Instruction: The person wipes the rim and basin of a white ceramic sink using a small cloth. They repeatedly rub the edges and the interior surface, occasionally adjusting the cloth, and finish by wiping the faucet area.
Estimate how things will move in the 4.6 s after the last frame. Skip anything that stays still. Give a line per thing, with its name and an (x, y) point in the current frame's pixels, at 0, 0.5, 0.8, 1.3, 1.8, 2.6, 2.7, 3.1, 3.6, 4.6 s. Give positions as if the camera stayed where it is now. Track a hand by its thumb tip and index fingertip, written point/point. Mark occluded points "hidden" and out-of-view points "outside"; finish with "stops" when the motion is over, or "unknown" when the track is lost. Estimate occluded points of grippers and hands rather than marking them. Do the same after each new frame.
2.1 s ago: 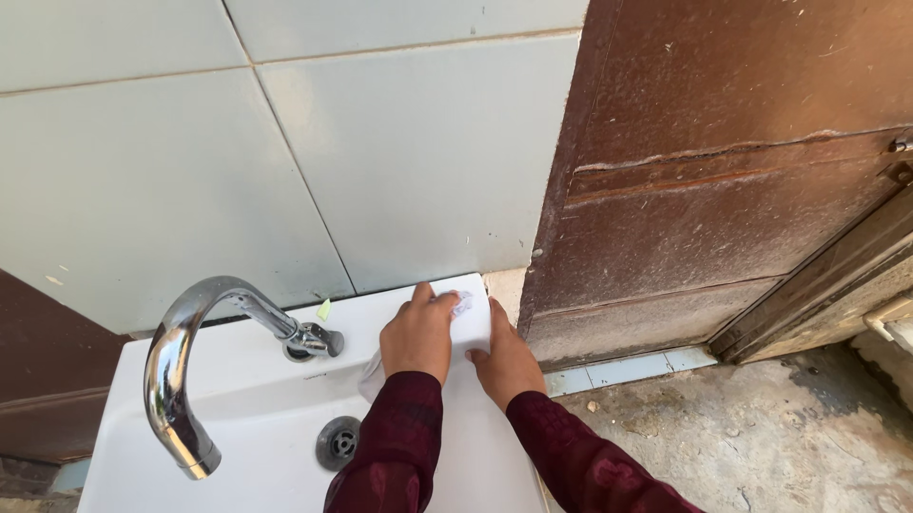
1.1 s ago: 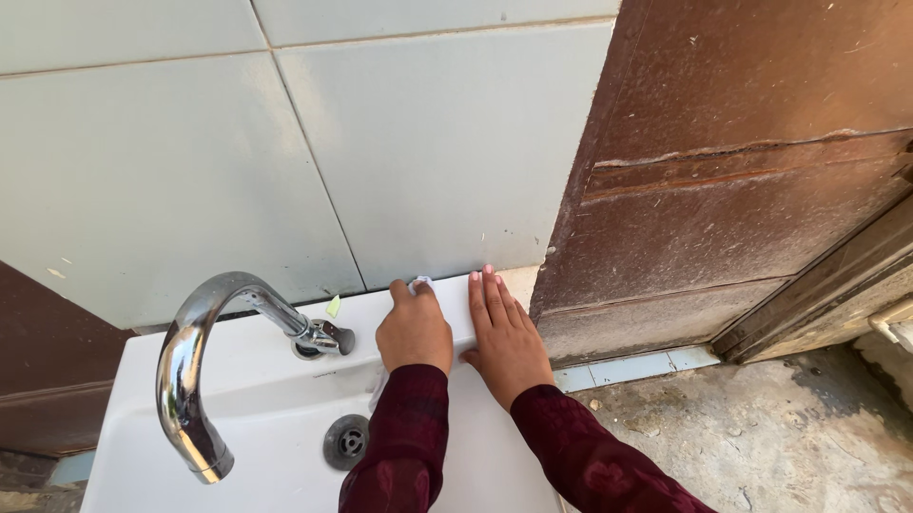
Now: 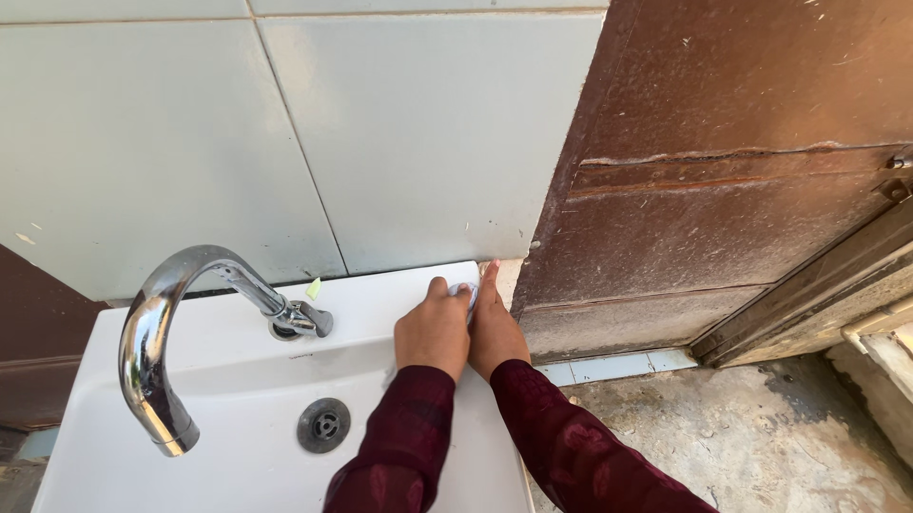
small pale lavender cloth: (466, 294) (444, 277) (474, 297) (420, 270) (414, 303) (394, 300) (398, 292) (464, 299) (424, 271) (445, 286)
left hand: (463, 306)/(465, 292) (434, 290)/(442, 279) (467, 306)/(475, 294) (414, 284)/(418, 280) (410, 320)/(411, 307) (387, 323)/(384, 301) (392, 307)/(393, 295) (467, 313)/(468, 298) (422, 284)/(427, 270) (443, 304)/(449, 285)
right hand: (465, 326)/(504, 255) (436, 348)/(487, 277) (459, 322)/(491, 274) (435, 353)/(492, 273) (439, 351)/(493, 278) (436, 349)/(497, 267) (435, 351)/(497, 267) (466, 323)/(496, 265) (446, 349)/(493, 266) (453, 342)/(499, 296)

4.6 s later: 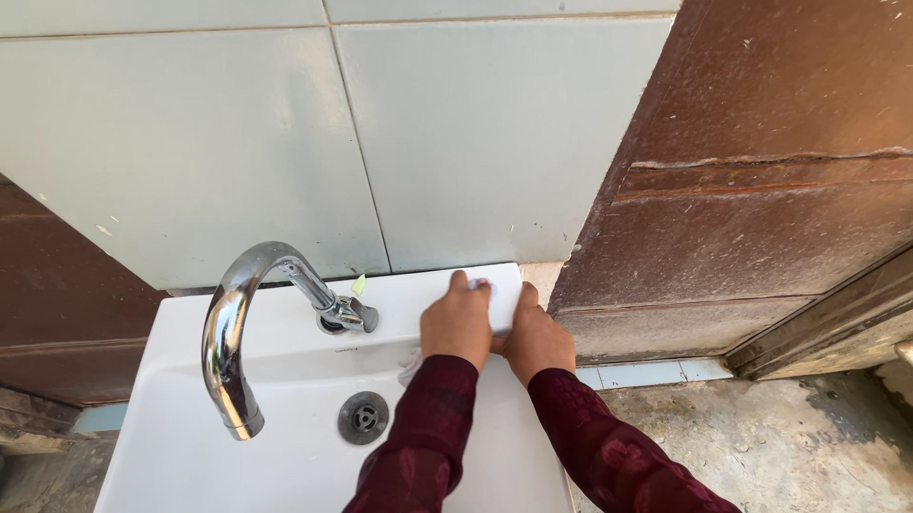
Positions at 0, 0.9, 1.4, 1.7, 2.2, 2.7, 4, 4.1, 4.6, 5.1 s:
small pale lavender cloth: (479, 286) (515, 293) (515, 270) (519, 309) (522, 289) (522, 273) (460, 278) (465, 275) (431, 295) (481, 310)
left hand: (477, 304)/(483, 285) (497, 304)/(507, 298) (501, 283)/(508, 280) (502, 311)/(509, 307) (515, 293)/(525, 288) (512, 277)/(519, 271) (456, 287)/(453, 276) (466, 289)/(460, 275) (427, 311)/(427, 298) (472, 330)/(479, 311)
right hand: (485, 341)/(531, 298) (497, 336)/(527, 313) (494, 343)/(526, 316) (494, 335)/(518, 306) (489, 346)/(515, 317) (493, 337)/(517, 300) (476, 346)/(507, 307) stops

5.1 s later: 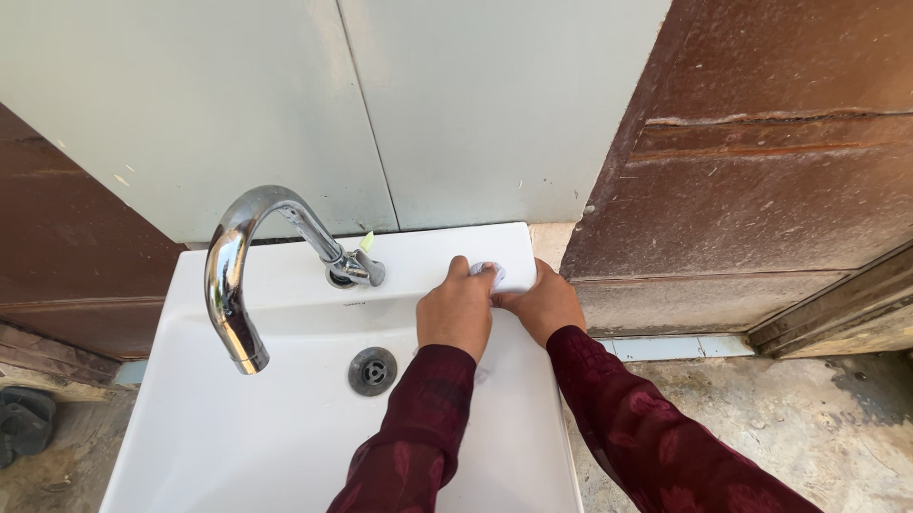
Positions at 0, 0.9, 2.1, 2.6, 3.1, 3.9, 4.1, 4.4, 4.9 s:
small pale lavender cloth: (488, 272) (490, 245) (474, 239) (521, 261) (476, 238) (498, 238) (524, 257) (533, 268) (531, 262)
left hand: (478, 292)/(486, 273) (486, 246)/(489, 236) (460, 257)/(467, 228) (508, 275)/(512, 249) (472, 258)/(472, 236) (488, 250)/(492, 228) (513, 269)/(521, 250) (516, 273)/(528, 255) (514, 271)/(528, 254)
right hand: (488, 299)/(513, 274) (487, 311)/(518, 276) (483, 310)/(522, 272) (494, 302)/(527, 269) (487, 314)/(526, 272) (484, 318)/(524, 269) (490, 309)/(528, 274) (507, 299)/(525, 285) (501, 303)/(526, 282)

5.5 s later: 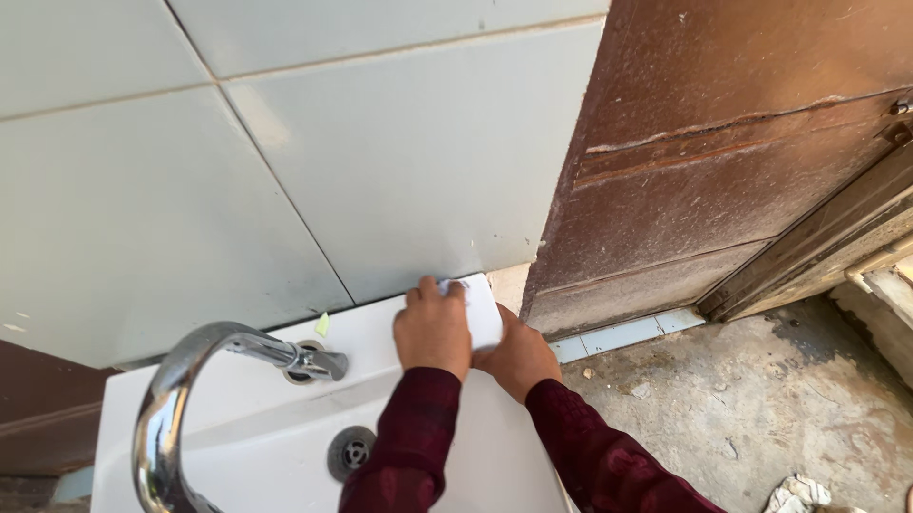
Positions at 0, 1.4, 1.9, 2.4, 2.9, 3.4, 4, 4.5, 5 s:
small pale lavender cloth: (455, 288) (409, 344) (457, 337) (444, 335) (417, 338) (461, 328) (482, 322) (472, 288) (488, 286)
left hand: (452, 312)/(453, 293) (409, 367)/(402, 338) (444, 363)/(448, 331) (440, 362)/(436, 338) (416, 361)/(409, 341) (456, 348)/(455, 323) (466, 345)/(470, 322) (459, 315)/(464, 308) (479, 304)/(481, 299)
right hand: (468, 362)/(488, 316) (461, 370)/(492, 320) (464, 368)/(489, 322) (463, 367)/(490, 326) (458, 375)/(487, 327) (472, 367)/(501, 303) (475, 353)/(498, 298) (473, 357)/(500, 300) (471, 349)/(489, 305)

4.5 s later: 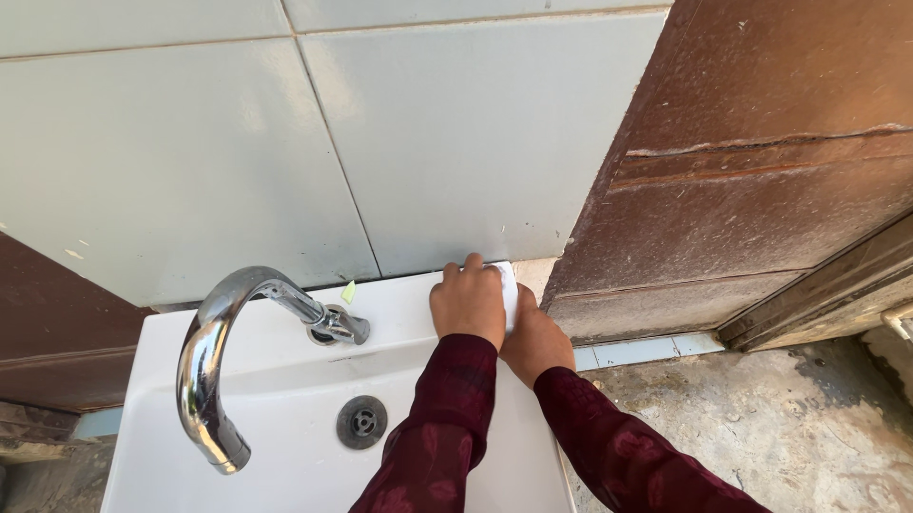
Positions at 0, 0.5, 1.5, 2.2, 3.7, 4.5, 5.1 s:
small pale lavender cloth: (498, 272) (514, 272) (535, 311) (489, 298) (431, 315) (467, 326) (456, 326)
left hand: (481, 297)/(487, 291) (503, 289)/(506, 284) (518, 316)/(525, 310) (478, 312)/(480, 298) (433, 336)/(428, 316) (467, 344)/(461, 326) (457, 346)/(455, 329)
right hand: (489, 341)/(523, 289) (490, 332)/(512, 292) (506, 337)/(521, 342) (487, 344)/(513, 333) (477, 344)/(527, 280) stops

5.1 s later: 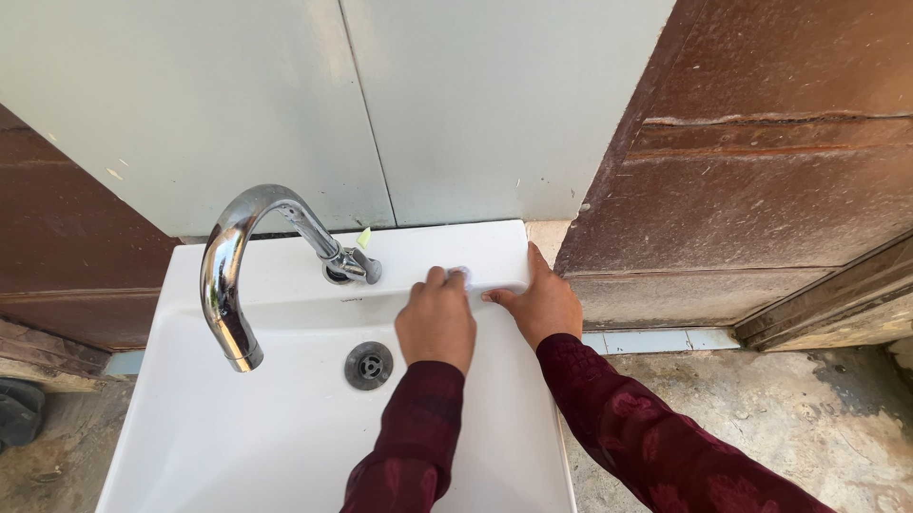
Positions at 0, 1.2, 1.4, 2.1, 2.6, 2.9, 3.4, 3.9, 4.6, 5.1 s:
small pale lavender cloth: (461, 276) (458, 261) (473, 252) (463, 225) (439, 246) (440, 270) (357, 290) (321, 285) (393, 294) (354, 289)
left hand: (460, 295)/(459, 279) (440, 279)/(451, 268) (465, 283)/(462, 261) (453, 252)/(456, 248) (438, 262)/(437, 263) (427, 294)/(432, 282) (359, 302)/(357, 285) (329, 297)/(331, 285) (397, 309)/(394, 288) (359, 295)/(343, 288)
right hand: (483, 302)/(535, 248) (482, 301)/(531, 248) (491, 304)/(529, 248) (486, 305)/(533, 250) (485, 302)/(534, 248) (489, 295)/(498, 239) (428, 296)/(423, 279) (425, 290)/(396, 275) (454, 299)/(431, 284) (452, 305)/(426, 288)

